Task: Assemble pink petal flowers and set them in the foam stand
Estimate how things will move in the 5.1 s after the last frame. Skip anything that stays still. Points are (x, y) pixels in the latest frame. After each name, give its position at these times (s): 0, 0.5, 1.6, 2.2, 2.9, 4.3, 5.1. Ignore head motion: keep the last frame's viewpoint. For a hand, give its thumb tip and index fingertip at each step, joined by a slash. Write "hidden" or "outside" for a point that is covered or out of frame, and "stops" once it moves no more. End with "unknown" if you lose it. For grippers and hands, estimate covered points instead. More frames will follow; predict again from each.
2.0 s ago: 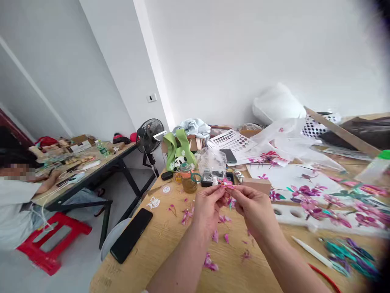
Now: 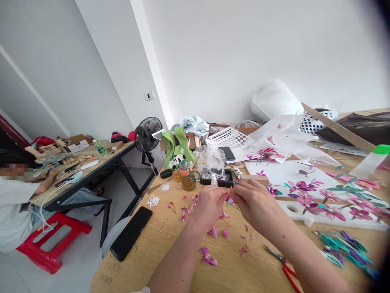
pink petal flower with pearl center: (230, 198) (228, 199) (243, 214) (220, 200) (228, 209) (231, 219) (235, 224)
left hand: (228, 194)/(236, 197) (224, 198)/(226, 198) (238, 210)/(241, 212) (216, 201)/(215, 202) (223, 209)/(224, 209) (222, 214)/(226, 215) (227, 220)/(231, 219)
right hand: (232, 192)/(232, 202) (242, 188)/(245, 200) (245, 185)/(246, 195) (250, 182)/(242, 178) (233, 202)/(229, 208) (235, 214)/(241, 229) unknown

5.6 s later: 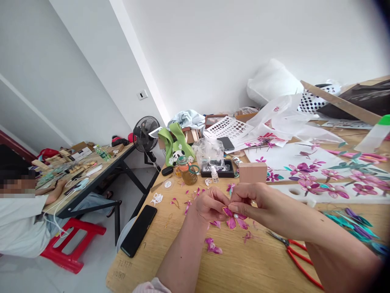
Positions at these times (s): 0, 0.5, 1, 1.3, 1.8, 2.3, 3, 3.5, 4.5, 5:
pink petal flower with pearl center: (235, 216) (228, 211) (229, 213) (231, 214) (234, 202) (214, 174) (217, 175) (213, 176) (219, 181) (218, 182)
left hand: (226, 212)/(230, 212) (224, 204)/(223, 210) (221, 209)/(224, 209) (224, 209)/(227, 208) (228, 201)/(229, 202) (213, 177)/(215, 180) (215, 181)/(216, 183) (213, 179)/(217, 180) (216, 183)/(220, 189) (214, 183)/(219, 190)
right hand: (227, 204)/(239, 220) (236, 194)/(243, 207) (232, 207)/(246, 222) (233, 204)/(248, 218) (235, 187)/(234, 194) (211, 187)/(223, 206) (216, 180)/(220, 199) (221, 177)/(230, 195) (227, 172)/(231, 186) (226, 174)/(233, 189)

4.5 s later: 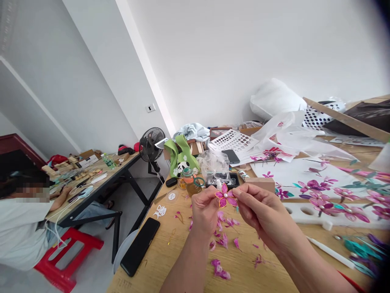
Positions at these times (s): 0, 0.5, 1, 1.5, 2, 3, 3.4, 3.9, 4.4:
pink petal flower with pearl center: (225, 196) (225, 197) (221, 194) (223, 192) (228, 194) (223, 196) (240, 217) (244, 224) (236, 215)
left hand: (223, 198)/(226, 205) (221, 198)/(226, 206) (220, 197)/(224, 202) (222, 196)/(225, 198) (225, 198)/(229, 204) (222, 198)/(224, 206) (236, 214)/(238, 214) (240, 220)/(242, 220) (232, 213)/(233, 217)
right hand: (234, 187)/(238, 201) (233, 189)/(241, 205) (226, 196)/(231, 211) (223, 198)/(235, 214) (223, 204)/(234, 214) (230, 201)/(232, 211) (237, 208)/(232, 206) (234, 209)/(244, 223) (242, 192)/(235, 195)

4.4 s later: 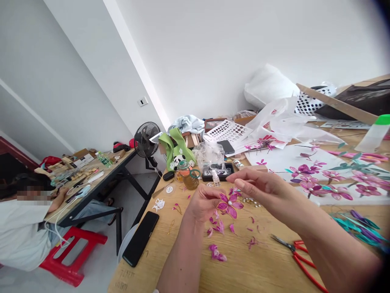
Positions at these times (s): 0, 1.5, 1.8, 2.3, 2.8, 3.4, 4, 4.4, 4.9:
pink petal flower with pearl center: (230, 203) (221, 191) (210, 176) (216, 180) (250, 211) (213, 177) (215, 178) (216, 178) (254, 213)
left hand: (225, 202)/(227, 205) (219, 194)/(219, 193) (210, 179)/(210, 186) (213, 181)/(218, 185) (245, 207)/(250, 211) (210, 178)/(214, 180) unknown
right hand: (234, 181)/(229, 184) (232, 175)/(225, 180) (219, 187)/(216, 193) (223, 204)/(222, 214) (244, 174)/(247, 186) (229, 205)/(229, 217) (246, 181)/(250, 192) (236, 206)/(235, 215) (241, 174)/(243, 185)

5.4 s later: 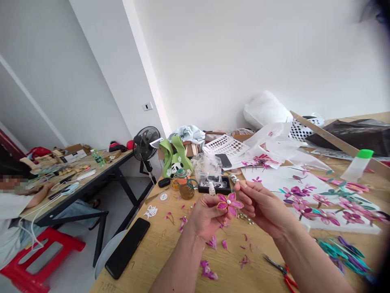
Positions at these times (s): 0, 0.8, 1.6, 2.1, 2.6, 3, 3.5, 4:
pink petal flower with pearl center: (229, 203) (221, 188) (221, 189) (220, 187) (220, 187) (208, 192) (244, 219) (220, 188)
left hand: (227, 208)/(227, 210) (222, 192)/(221, 189) (218, 194)/(219, 192) (218, 193)/(219, 192) (217, 192)/(219, 192) (209, 191)/(213, 192) (239, 217)/(241, 220) (215, 192)/(219, 193)
right hand: (239, 184)/(237, 190) (222, 192)/(224, 194) (222, 192)/(224, 197) (221, 191)/(224, 198) (221, 192)/(222, 196) (217, 200)/(218, 208) (243, 193)/(241, 200) (229, 210)/(232, 220)

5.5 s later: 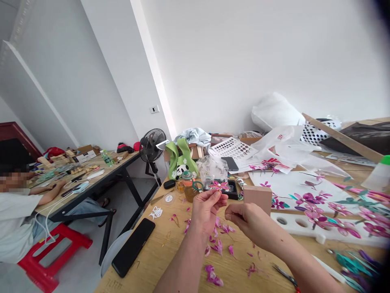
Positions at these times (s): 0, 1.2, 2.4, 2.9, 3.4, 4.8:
pink petal flower with pearl center: (220, 186) (228, 212) (230, 220) (232, 224) (226, 232) (219, 204)
left hand: (221, 193)/(222, 193) (225, 215)/(227, 215) (225, 219)/(227, 221) (226, 222)/(229, 226) (222, 226)/(223, 230) (217, 206)/(217, 209)
right hand: (230, 213)/(235, 226) (238, 219)/(233, 223) (234, 224)/(237, 232) (236, 228)/(238, 235) unknown

